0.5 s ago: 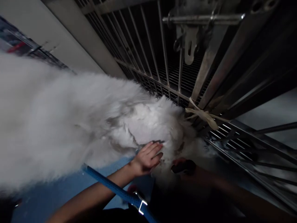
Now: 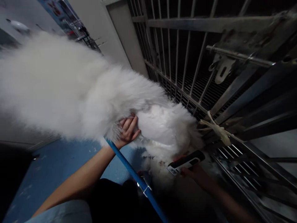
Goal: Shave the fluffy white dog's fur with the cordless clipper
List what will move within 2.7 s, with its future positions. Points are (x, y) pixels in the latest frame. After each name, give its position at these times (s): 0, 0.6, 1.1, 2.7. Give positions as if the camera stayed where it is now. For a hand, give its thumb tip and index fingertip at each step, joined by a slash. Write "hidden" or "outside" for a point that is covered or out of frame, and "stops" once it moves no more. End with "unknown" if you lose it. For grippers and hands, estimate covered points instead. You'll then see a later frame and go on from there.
black cordless clipper: (184, 171) (184, 168) (188, 168) (171, 118)
left hand: (139, 130)/(137, 117) (153, 118)/(146, 108) (128, 117)/(130, 110) (148, 116)/(152, 118)

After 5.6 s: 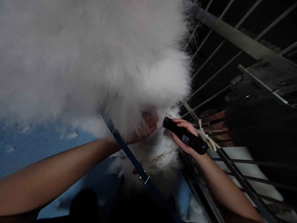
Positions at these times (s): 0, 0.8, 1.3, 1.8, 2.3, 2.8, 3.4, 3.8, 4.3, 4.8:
black cordless clipper: (185, 135) (187, 141) (184, 133) (185, 138) (183, 142) (183, 142) (177, 149) (180, 147) (185, 140) (182, 152)
right hand: (172, 135)/(176, 128) (171, 136)/(176, 128) (173, 133)/(177, 125) (171, 136)/(177, 129) (168, 138)/(176, 133) (172, 141)/(176, 135) (168, 143)/(171, 138) (169, 143)/(172, 137) (173, 140)/(176, 133) (169, 146)/(174, 140)

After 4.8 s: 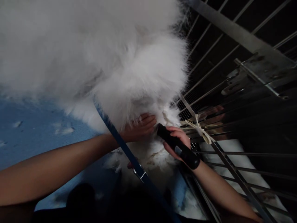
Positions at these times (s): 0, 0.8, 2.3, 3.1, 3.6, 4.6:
black cordless clipper: (178, 146) (170, 148) (178, 146) (183, 142) (176, 145) (173, 152)
right hand: (165, 140)/(170, 134) (160, 145)/(165, 138) (166, 140)/(171, 134) (168, 137)/(174, 131) (166, 143)/(171, 136) (164, 148)/(166, 143)

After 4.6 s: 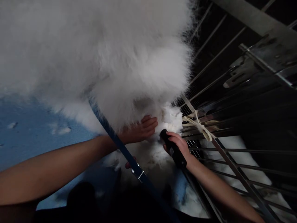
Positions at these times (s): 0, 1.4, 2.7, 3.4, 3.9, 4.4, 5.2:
black cordless clipper: (173, 149) (179, 143) (176, 140) (182, 133) (188, 122) (191, 130) (189, 134)
left hand: (150, 130)/(152, 129) (149, 131)/(150, 131) (150, 129)/(152, 129) (154, 129)/(157, 128) (159, 126)/(157, 128) (164, 130)/(155, 129) (163, 131)/(155, 130)
right hand: (163, 145)/(165, 140) (168, 140)/(171, 135) (167, 140)/(171, 134) (171, 131)/(177, 123) (175, 122)/(178, 114) (173, 126)/(179, 117) (173, 127)/(180, 119)

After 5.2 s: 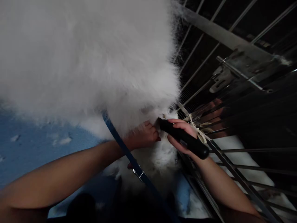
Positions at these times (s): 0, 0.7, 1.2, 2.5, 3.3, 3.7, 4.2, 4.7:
black cordless clipper: (183, 138) (187, 136) (183, 136) (184, 131) (181, 131) (181, 131) (182, 136) (178, 134)
left hand: (160, 136)/(153, 135) (159, 136)/(151, 137) (159, 137)/(150, 137) (157, 137)/(148, 137) (157, 137)/(147, 137) (158, 138)/(146, 138) (154, 139)/(145, 136) (153, 148)/(156, 144)

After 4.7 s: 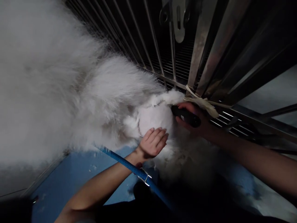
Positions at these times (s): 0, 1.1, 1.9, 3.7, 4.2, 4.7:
black cordless clipper: (186, 116) (187, 117) (171, 100) (266, 193) outside hidden
left hand: (165, 140)/(167, 135) (157, 133)/(147, 114) (154, 129)/(139, 106) unknown
right hand: (178, 118)/(178, 110) (179, 119)/(180, 110) (145, 117)/(154, 108) (233, 181)/(235, 175) (207, 176)/(223, 153) unknown

